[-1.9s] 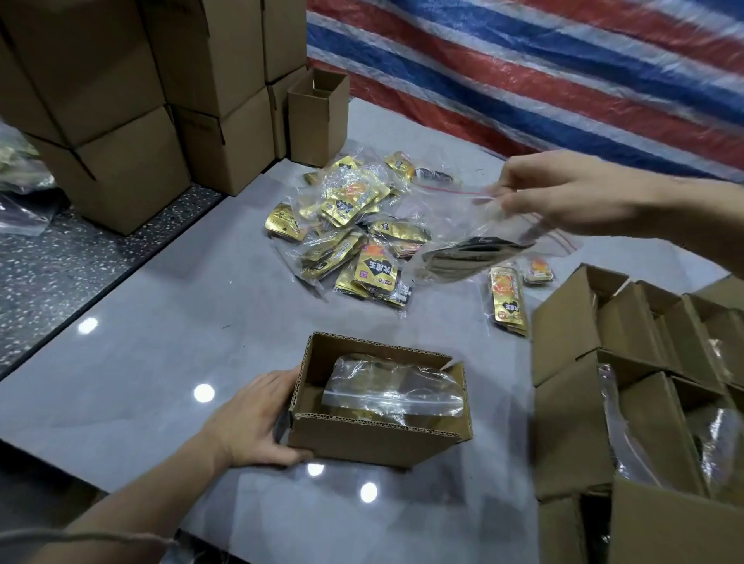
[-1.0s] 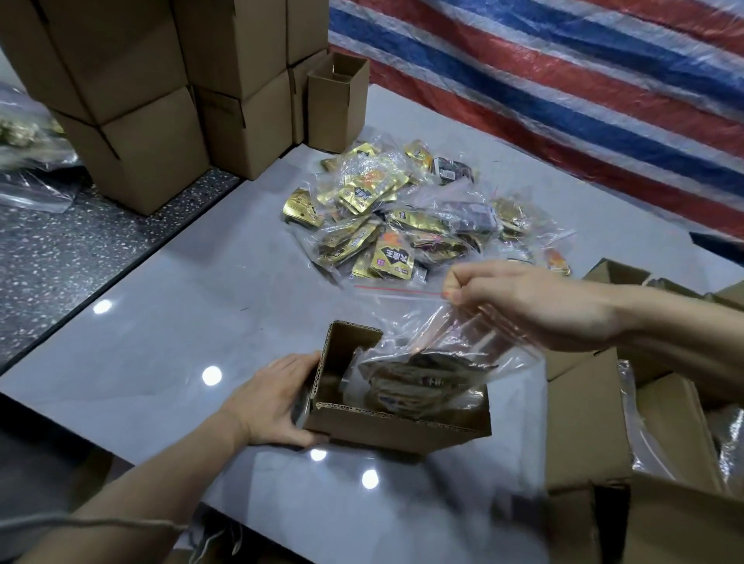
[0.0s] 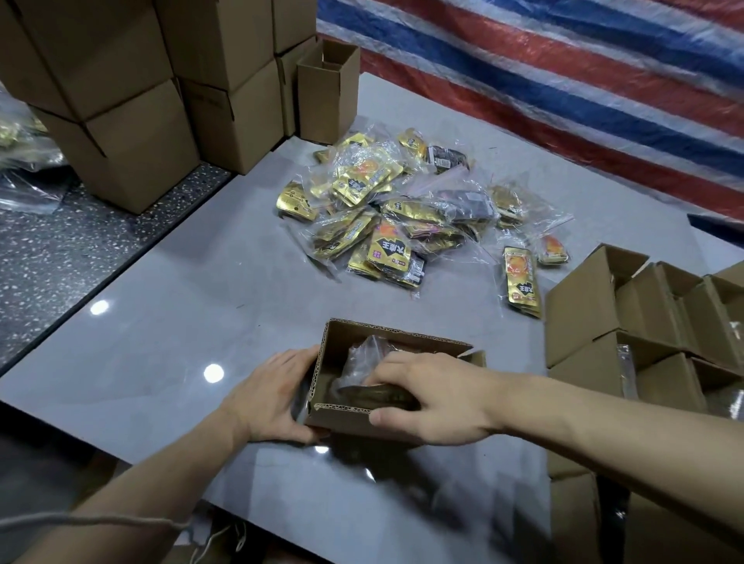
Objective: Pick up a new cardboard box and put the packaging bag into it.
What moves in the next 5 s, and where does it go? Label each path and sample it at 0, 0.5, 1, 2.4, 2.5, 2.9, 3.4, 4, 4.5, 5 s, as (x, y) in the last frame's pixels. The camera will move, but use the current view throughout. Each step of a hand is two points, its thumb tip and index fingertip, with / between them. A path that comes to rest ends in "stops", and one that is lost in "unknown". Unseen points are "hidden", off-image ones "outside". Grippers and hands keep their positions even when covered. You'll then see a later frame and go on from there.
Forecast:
small open cardboard box: (389, 381) (389, 387) (390, 388) (437, 441) (463, 468) (520, 518) (516, 513) (519, 513) (540, 527) (550, 532)
clear zip bag of snack packets: (372, 370) (368, 376) (372, 373) (480, 464) (508, 494) (573, 555) (566, 547) (576, 555) outside outside
large open cardboard box with a bag inside: (686, 529) (686, 529) (686, 529) (686, 529) (686, 529) (686, 529) (686, 529) outside outside outside
left hand: (322, 437)/(324, 371) (324, 434)/(330, 369) (321, 434)/(327, 368) (424, 448)/(444, 439) (458, 470)/(469, 452) (526, 506)/(534, 489) (525, 501)/(521, 477) (531, 507)/(527, 486) (550, 515)/(553, 503) (565, 515)/(559, 503)
right hand: (368, 420)/(368, 394) (337, 370)/(343, 385) (396, 393)/(419, 399) (548, 393)/(547, 387) (567, 394)/(566, 393) (579, 417)/(576, 413) outside/(734, 468) outside outside outside

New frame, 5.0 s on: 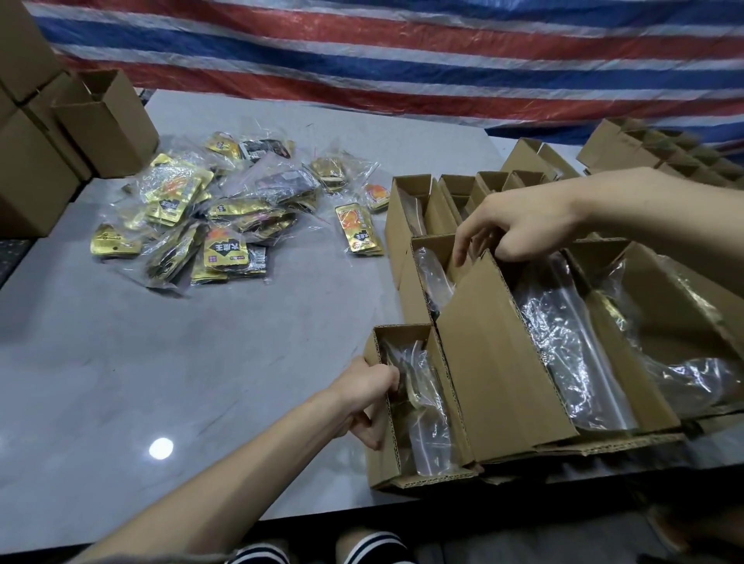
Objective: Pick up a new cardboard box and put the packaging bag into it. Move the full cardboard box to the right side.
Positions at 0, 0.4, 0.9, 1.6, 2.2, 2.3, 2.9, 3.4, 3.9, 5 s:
small open cardboard box: (418, 407) (413, 407) (399, 363) stops
clear zip bag of snack packets: (421, 407) (417, 407) (412, 366) stops
large open cardboard box with a bag inside: (552, 355) (552, 356) (509, 350) stops
small open cardboard box: hidden hidden outside outside outside outside outside (171, 260) (228, 325) (258, 332)
clear zip bag of snack packets: (277, 183) (277, 183) (277, 183) (277, 183) (277, 183) (277, 183) (277, 183) (277, 183) (277, 183) (288, 194)
left hand: (390, 386)/(388, 381) (388, 378)/(378, 378) (354, 351)/(362, 360) outside outside outside (59, 75)/(22, 114) (119, 257)/(142, 299) (191, 407)/(187, 320) (215, 398)/(201, 361)
right hand: (507, 247)/(456, 269) (487, 247)/(441, 261) (298, 239)/(277, 255) (181, 237)/(168, 236) (170, 212)/(147, 209) (172, 205)/(148, 196) (189, 232)/(161, 109) (249, 226)/(231, 236) (242, 288)/(254, 291) (262, 209)/(260, 207)

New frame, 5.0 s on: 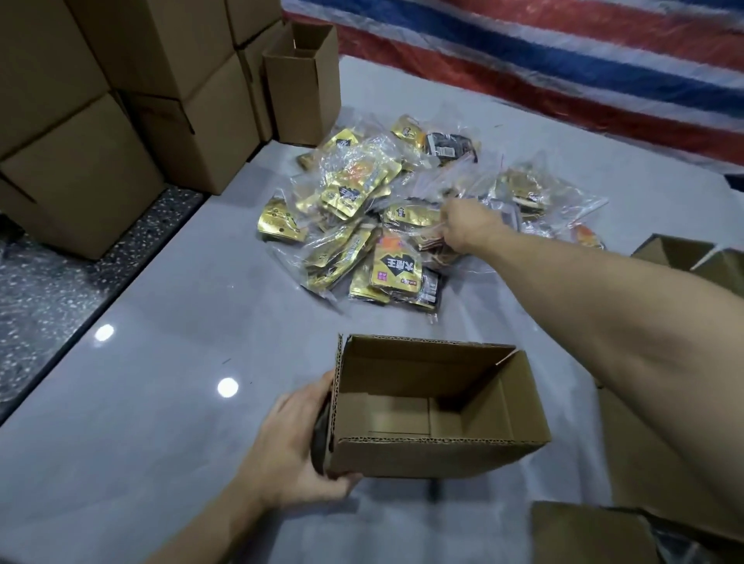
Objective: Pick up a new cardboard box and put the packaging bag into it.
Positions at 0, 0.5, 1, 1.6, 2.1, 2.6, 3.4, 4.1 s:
small open cardboard box: (430, 407) (426, 404) (420, 402) (418, 410) (421, 407) (429, 405) (435, 414) (442, 431)
clear zip bag of snack packets: (482, 215) (503, 216) (548, 255) (516, 400) (487, 365) (447, 393) (419, 391) (416, 400)
left hand: (355, 472)/(345, 409) (357, 473)/(351, 389) (359, 471)/(355, 391) (357, 473)/(347, 403) (357, 469)/(344, 399) (361, 468)/(352, 396) (396, 368)/(384, 379) (428, 352)/(393, 368)
right hand: (449, 226)/(445, 222) (552, 172)/(521, 160) (602, 71)/(595, 94) (479, 246)/(500, 232) (425, 204)/(436, 192) (408, 350)/(431, 334) (426, 371)/(422, 355) (426, 420)/(431, 417)

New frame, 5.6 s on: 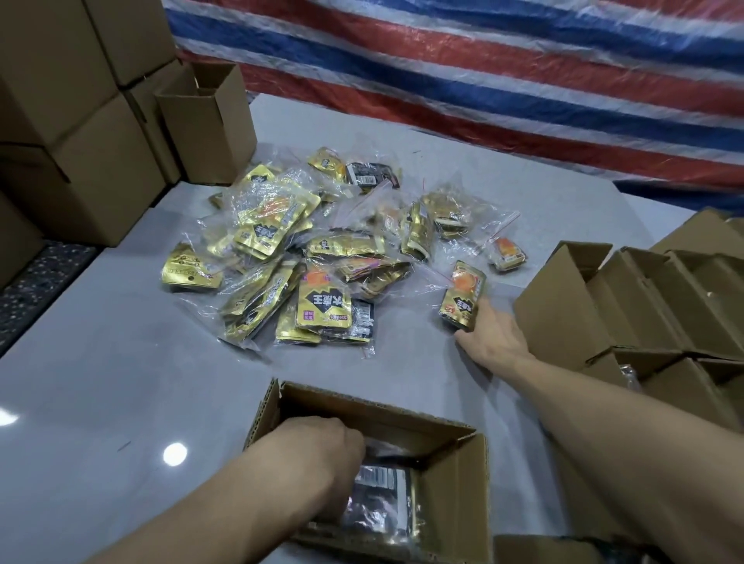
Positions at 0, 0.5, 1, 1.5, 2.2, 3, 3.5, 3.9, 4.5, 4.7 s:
small open cardboard box: (372, 477) (375, 488) (371, 492) (354, 493) stops
clear zip bag of snack packets: (374, 498) (377, 511) (374, 517) (359, 512) (359, 512) (359, 512) (359, 512) hidden hidden hidden
clear zip bag of gold snack packets: (463, 295) (453, 306) (441, 342) (460, 306) (453, 292) (529, 398) outside outside (389, 522) (362, 534)
left hand: (334, 487)/(338, 466) (373, 479)/(361, 451) (372, 483)/(360, 453) (408, 408)/(378, 423) (405, 263)/(369, 287) (456, 24)/(387, 82) (372, 332)/(337, 351) (323, 459)/(295, 493) (339, 463)/(329, 438) (344, 456)/(326, 429)
right hand: (463, 332)/(482, 308) (459, 340)/(479, 334) (439, 376)/(471, 357) (487, 266)/(493, 278) (515, 194)/(497, 237) (685, 248)/outside (509, 445)/(590, 489) outside (436, 482)/(409, 440) (392, 482)/(382, 467)

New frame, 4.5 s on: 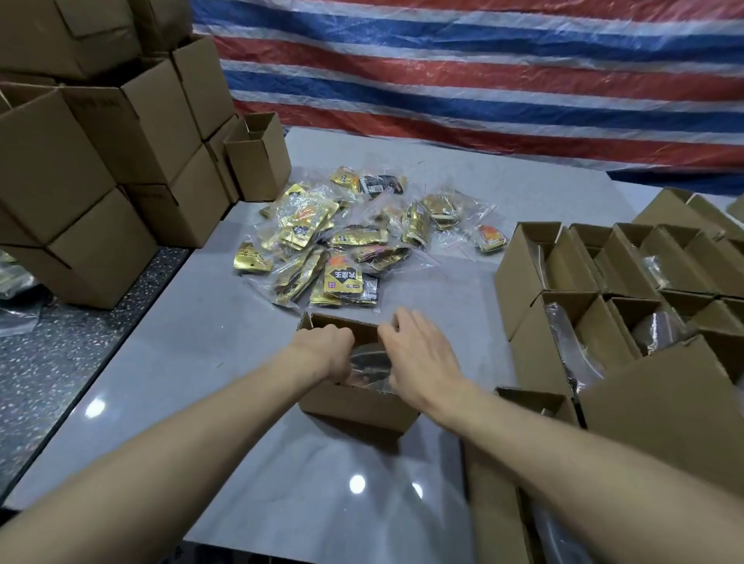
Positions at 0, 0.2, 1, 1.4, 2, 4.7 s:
clear zip bag of gold snack packets: (369, 367) (355, 376) (365, 372) (360, 370) (337, 378) hidden
left hand: (348, 359)/(342, 349) (352, 362)/(342, 349) (346, 352)/(349, 349) (363, 369)/(350, 373) (350, 377)/(322, 401) (165, 208)/(146, 178)
right hand: (401, 360)/(386, 338) (374, 356)/(370, 353) (361, 383)/(360, 373) (364, 374)/(366, 379) (369, 350)/(363, 358) (324, 358)/(314, 349)

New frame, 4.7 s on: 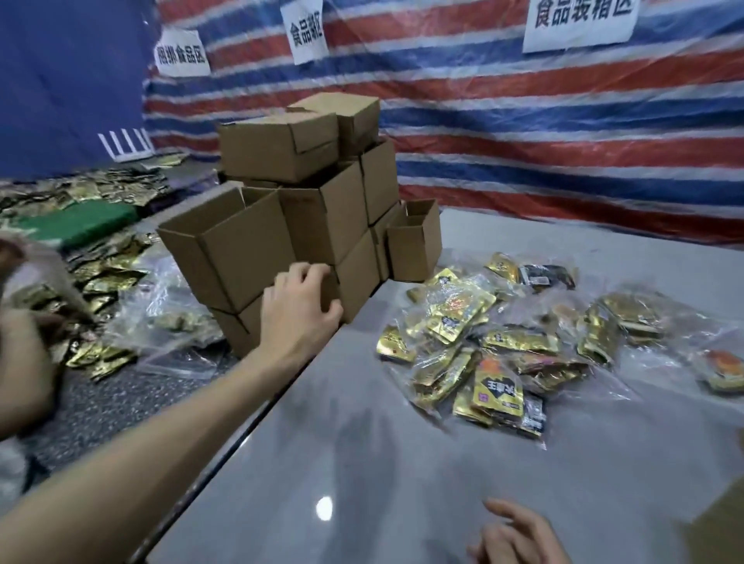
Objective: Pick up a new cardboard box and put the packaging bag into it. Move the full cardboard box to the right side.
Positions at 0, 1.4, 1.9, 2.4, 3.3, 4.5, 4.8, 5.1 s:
small open cardboard box: (230, 244) hidden (526, 551) (502, 545) (516, 538) stops
clear zip bag of gold snack packets: (549, 372) (549, 372) (549, 372) (549, 372) (544, 368) (582, 369) (592, 355) (580, 357)
right hand: (486, 528)/(476, 516) (510, 496)/(512, 467) (589, 557)/(607, 513) outside/(604, 538) (554, 394)/(555, 395) (608, 360)/(607, 368) (607, 334)/(620, 323) (569, 294)/(587, 315)

